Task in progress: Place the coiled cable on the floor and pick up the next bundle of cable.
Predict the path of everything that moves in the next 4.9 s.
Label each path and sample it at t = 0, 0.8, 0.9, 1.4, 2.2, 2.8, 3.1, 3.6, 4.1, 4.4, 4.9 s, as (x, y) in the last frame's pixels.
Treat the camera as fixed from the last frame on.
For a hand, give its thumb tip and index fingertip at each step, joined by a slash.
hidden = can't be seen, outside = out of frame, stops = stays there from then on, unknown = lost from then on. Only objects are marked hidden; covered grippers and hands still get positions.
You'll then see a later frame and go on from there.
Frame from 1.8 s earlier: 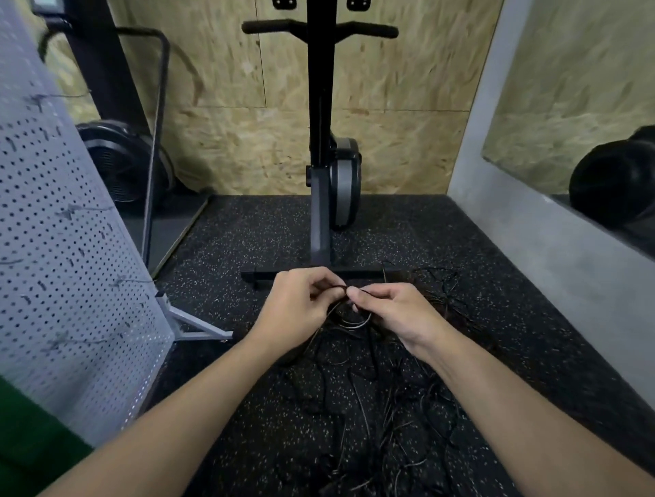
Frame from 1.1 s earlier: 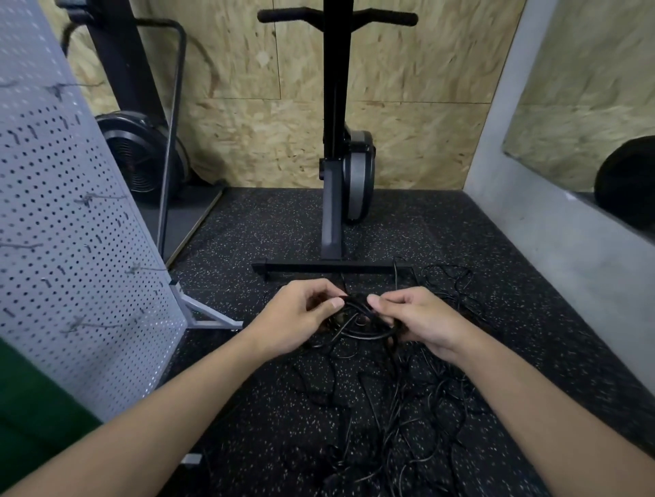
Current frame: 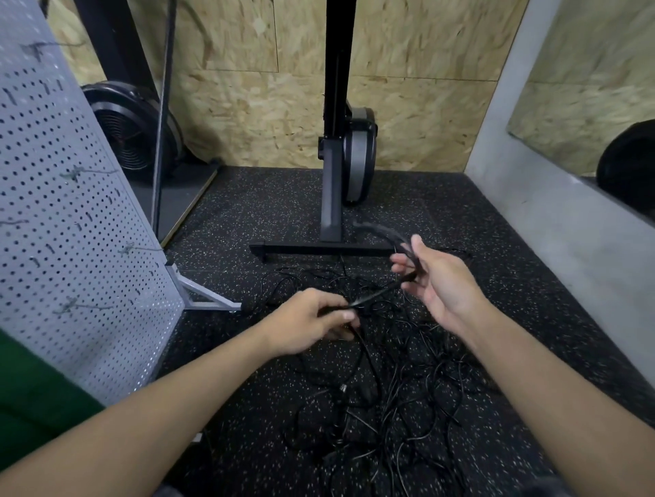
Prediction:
black power cable: (384, 290) (361, 291) (361, 293) (334, 316) (381, 321) (352, 302) (358, 319) (351, 303) (361, 289) (354, 270) (354, 273)
left hand: (352, 311)/(357, 321) (349, 324)/(354, 312) (349, 357)/(355, 339) (324, 275)/(335, 271) (382, 358)/(386, 361) (336, 282)/(348, 281) (337, 297)/(344, 311) (341, 290)/(332, 298) (338, 265)/(336, 277) (343, 309)/(353, 299) (304, 247)/(319, 245)
right hand: (410, 239)/(395, 250) (366, 280)/(357, 285) (364, 274)/(353, 280) (354, 373)/(348, 348) (370, 269)/(355, 277) (370, 308)/(360, 317) (366, 287)/(363, 291) (362, 302)/(354, 313) (369, 286)/(359, 299) (380, 269)/(352, 272) (395, 268)/(375, 261)

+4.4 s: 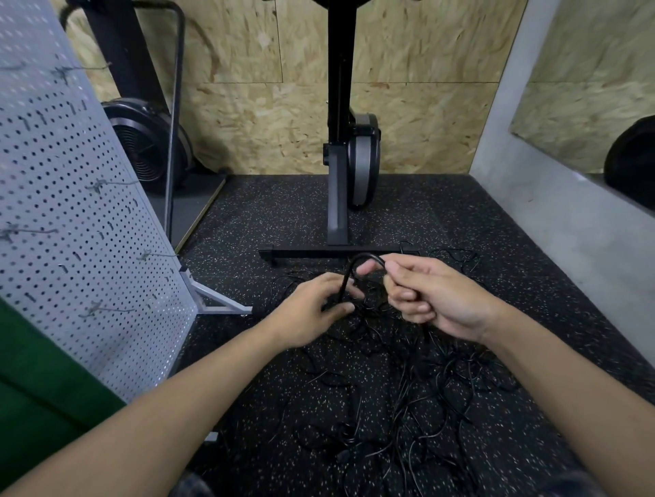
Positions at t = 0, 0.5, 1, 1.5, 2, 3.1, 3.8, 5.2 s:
black power cable: (360, 268) (360, 271) (349, 285) (352, 286) (354, 288) (358, 306) (370, 297) (361, 299)
left hand: (351, 306)/(360, 296) (312, 248)/(326, 246) (300, 242)/(317, 243) (300, 251)/(317, 253) (302, 259)/(319, 261) (355, 312)/(364, 281) (347, 338)/(350, 279) (349, 292)/(336, 289)
right hand: (385, 265)/(358, 269) (399, 265)/(380, 260) (361, 311)/(357, 285) (366, 304)/(370, 305) (360, 312)/(359, 326) (365, 319)/(368, 328) (384, 310)/(371, 318) (368, 303)/(374, 329)

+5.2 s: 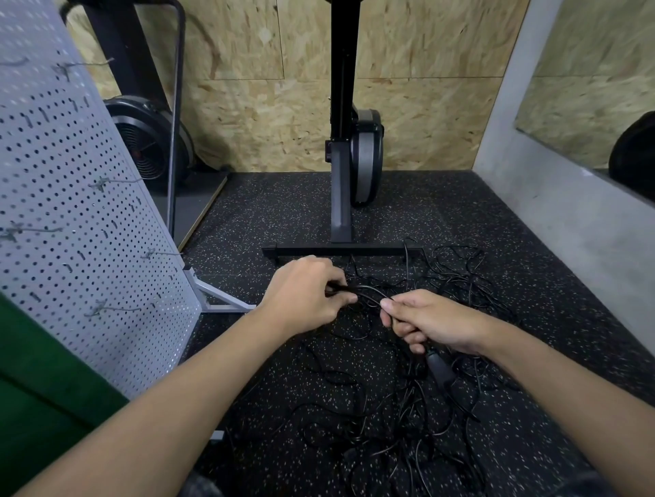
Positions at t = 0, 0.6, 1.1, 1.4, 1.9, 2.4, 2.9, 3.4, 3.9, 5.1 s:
black power cable: (370, 297) (394, 260) (422, 257) (422, 267) (419, 290) (387, 305) (376, 311) (367, 312) (376, 309) (373, 312)
left hand: (357, 290)/(344, 287) (365, 291)/(345, 250) (396, 362)/(396, 345) (404, 354)/(399, 357) (393, 310)/(384, 290) (378, 310)/(378, 246) (380, 312)/(354, 297) (358, 293)/(339, 299) (364, 350)/(377, 287) (365, 304)/(364, 306)
right hand: (378, 301)/(384, 327) (394, 260)/(392, 281) (418, 246)/(405, 254) (417, 248)/(401, 249) (421, 267)/(420, 271) (373, 328)/(388, 322) (385, 317)/(384, 335) (390, 328)/(389, 339) (392, 317)/(396, 335) (380, 321)/(390, 327)

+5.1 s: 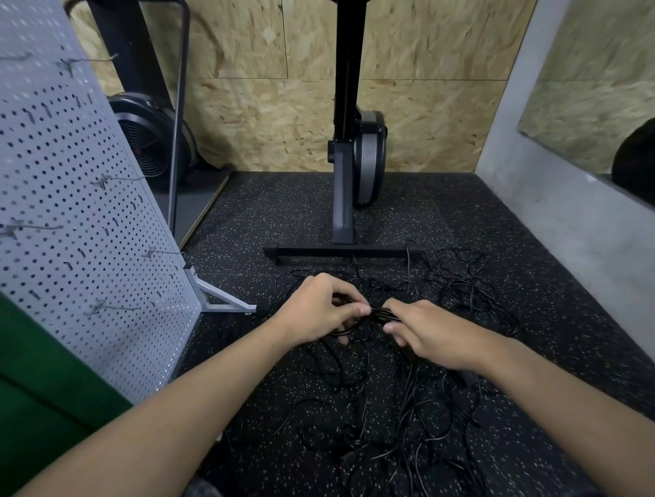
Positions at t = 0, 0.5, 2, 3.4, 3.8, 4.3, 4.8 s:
black power cable: (377, 316) (377, 302) (416, 276) (375, 323) (373, 322) (392, 290) (385, 284)
left hand: (369, 307)/(367, 310) (345, 281)/(352, 314) (383, 349)/(378, 340) (368, 347)/(376, 323) (349, 313)/(351, 319) (345, 302)/(351, 306) (357, 282)/(362, 285)
right hand: (384, 325)/(394, 331) (395, 306)/(392, 321) (405, 265)/(388, 273) (381, 332)/(388, 351) (374, 339)/(383, 348) (395, 297)/(403, 317) (391, 293)/(396, 309)

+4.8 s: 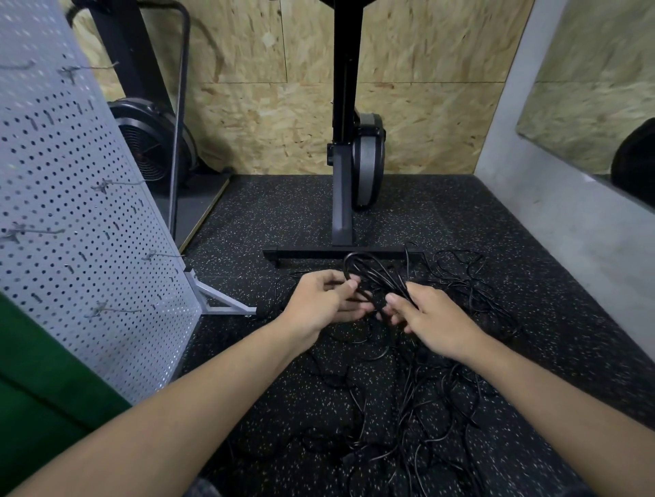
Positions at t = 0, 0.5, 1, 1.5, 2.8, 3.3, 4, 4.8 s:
black power cable: (381, 285) (380, 293) (412, 277) (388, 296) (372, 290) (372, 293) (430, 264) (391, 315)
left hand: (353, 283)/(358, 286) (363, 287)/(361, 298) (386, 327)/(374, 355) (378, 304)/(367, 298) (328, 271)/(340, 274) (337, 275)/(344, 270) (384, 333)/(379, 351) (390, 310)/(367, 299)
right hand: (387, 294)/(392, 310) (378, 298)/(375, 315) (405, 268)/(398, 282) (382, 289)/(388, 297) (369, 300)/(370, 316) (367, 304)/(367, 313) (421, 269)/(416, 280) (378, 316)/(366, 322)

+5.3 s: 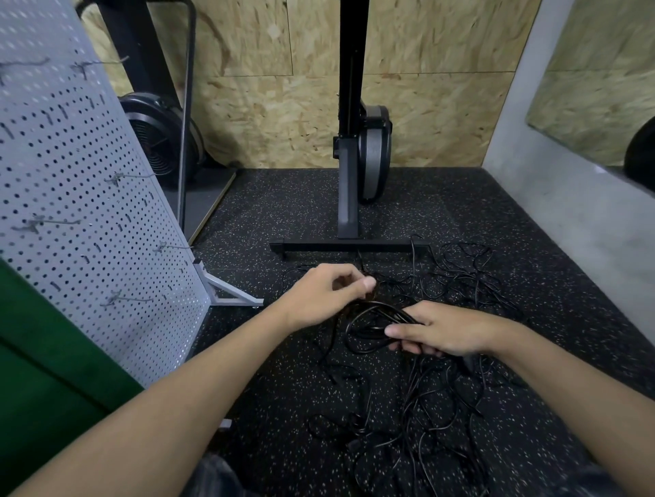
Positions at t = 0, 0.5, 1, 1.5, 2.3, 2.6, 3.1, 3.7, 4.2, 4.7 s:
black power cable: (384, 323) (387, 307) (379, 298) (405, 262) (363, 318) (367, 300) (386, 269) (418, 264) (392, 312) (358, 307)
left hand: (373, 282)/(369, 294) (361, 274)/(366, 287) (381, 293)/(385, 300) (404, 298)/(392, 322) (379, 288)/(347, 312) (369, 269)/(357, 315) (368, 297)/(379, 309) (423, 326)/(413, 333) (394, 291)/(383, 294) (370, 274)/(363, 291)
right hand: (383, 328)/(394, 349) (387, 314)/(398, 338) (377, 306)/(386, 330) (407, 264)/(421, 265) (366, 338)/(361, 321) (377, 315)/(387, 311) (390, 279)/(386, 272) (419, 268)/(433, 260) (399, 345)/(397, 318) (370, 326)/(374, 314)

